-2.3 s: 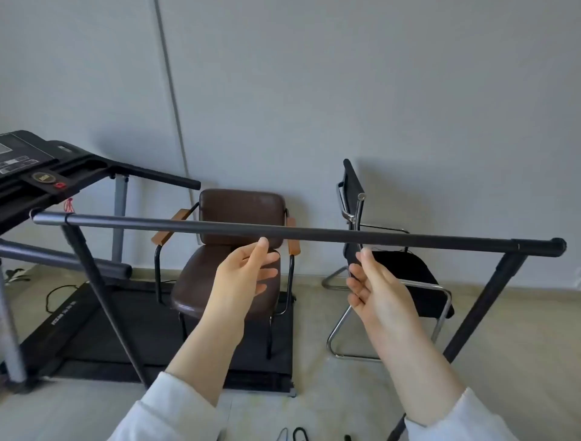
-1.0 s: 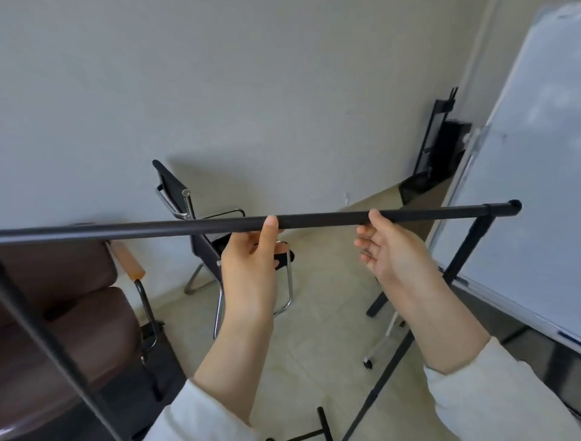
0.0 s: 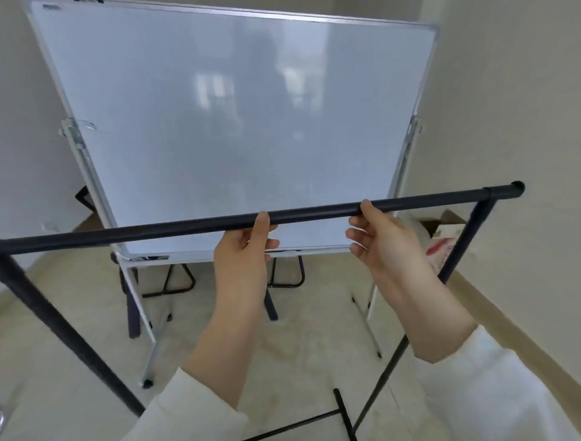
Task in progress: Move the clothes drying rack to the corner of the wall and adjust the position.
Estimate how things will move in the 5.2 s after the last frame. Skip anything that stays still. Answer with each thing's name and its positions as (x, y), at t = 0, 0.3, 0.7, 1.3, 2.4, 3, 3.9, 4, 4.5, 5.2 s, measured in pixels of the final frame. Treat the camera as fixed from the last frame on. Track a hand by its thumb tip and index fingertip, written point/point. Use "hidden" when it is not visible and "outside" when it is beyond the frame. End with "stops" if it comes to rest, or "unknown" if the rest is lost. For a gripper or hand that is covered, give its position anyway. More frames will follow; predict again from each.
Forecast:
black clothes drying rack: (286, 216) (435, 212) (570, 210) outside outside outside outside outside outside outside
left hand: (260, 210)/(272, 221) (407, 204)/(418, 214) (542, 202)/(545, 218) outside outside outside outside outside outside outside
right hand: (362, 200)/(355, 211) (510, 210)/(497, 216) outside outside outside outside outside outside outside outside

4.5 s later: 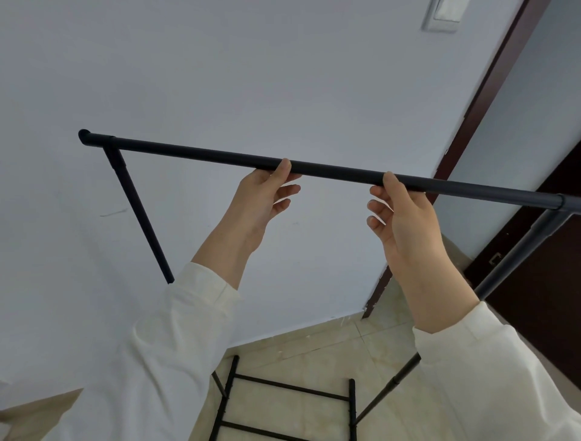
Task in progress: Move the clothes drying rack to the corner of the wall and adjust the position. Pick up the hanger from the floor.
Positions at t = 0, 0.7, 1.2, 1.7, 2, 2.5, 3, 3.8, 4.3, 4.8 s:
black clothes drying rack: (313, 169) (346, 183) (357, 183) (340, 171) (327, 155) (331, 146) (332, 142) (373, 141) (429, 210) hidden
left hand: (288, 158)/(297, 164) (319, 207)/(327, 212) (572, 212)/(554, 190) (524, 185)/(514, 182) (490, 150)/(481, 149) (472, 132)/(461, 131) (467, 127)/(459, 125) (495, 133)/(485, 124) (561, 339)/(559, 341) unknown
right hand: (387, 172)/(381, 177) (431, 278)/(421, 276) (494, 307)/(509, 294) (479, 278)/(478, 270) (458, 241)/(457, 233) (444, 212)/(441, 206) (439, 202)/(436, 197) (459, 208)/(456, 203) outside unknown

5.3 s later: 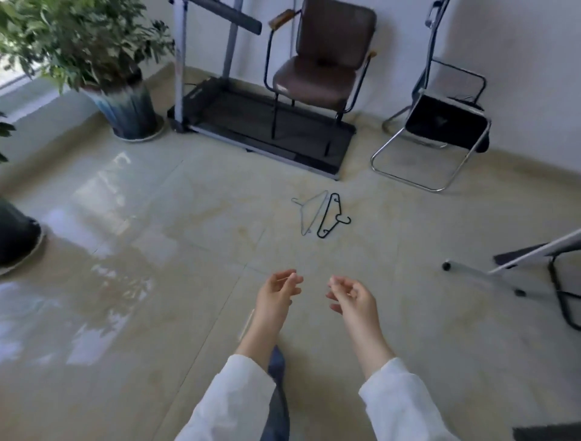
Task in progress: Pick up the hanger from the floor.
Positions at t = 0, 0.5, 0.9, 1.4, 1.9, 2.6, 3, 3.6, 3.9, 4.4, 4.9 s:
blue wire hanger: (310, 211) (310, 211) (310, 211) (310, 211) (310, 211) (311, 211) (315, 208) (319, 180) (321, 150) (293, 143) (218, 215)
black plastic hanger: (331, 216) (331, 216) (331, 216) (331, 216) (331, 216) (332, 216) (336, 211) (331, 179) (327, 147) (298, 143) (223, 199)
left hand: (294, 274)/(297, 271) (308, 151)/(309, 152) (334, 136)/(335, 139) (327, 167)/(327, 168) (305, 208)/(302, 211) (301, 211)/(302, 209) (308, 207)/(309, 206) (323, 176)/(323, 176) (326, 145)/(327, 145) (298, 135)/(301, 133) (224, 198)/(231, 192)
right hand: (329, 278)/(332, 279) (348, 155)/(349, 153) (374, 141)/(375, 141) (354, 175)/(355, 174) (337, 215)/(339, 220) (334, 222)/(335, 223) (338, 214)/(339, 214) (330, 175)/(331, 177) (326, 146)/(327, 144) (305, 142)/(301, 142) (239, 193)/(239, 192)

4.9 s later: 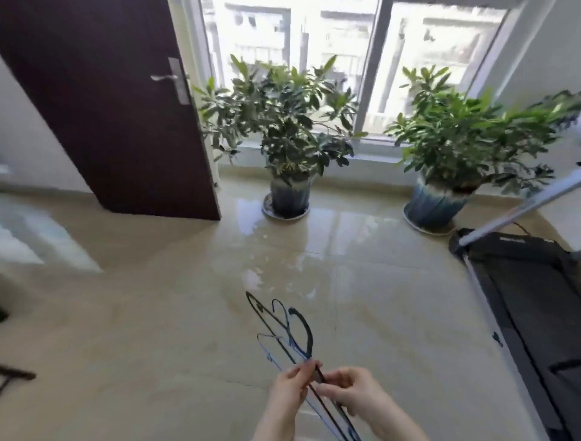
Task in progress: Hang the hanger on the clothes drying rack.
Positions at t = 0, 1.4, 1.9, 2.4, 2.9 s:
blue wire hanger: (292, 364) outside hidden hidden hidden
black plastic hanger: (307, 364) outside hidden hidden outside
left hand: (312, 363)/(323, 371) outside unknown
right hand: (315, 388)/(316, 387) outside outside outside outside

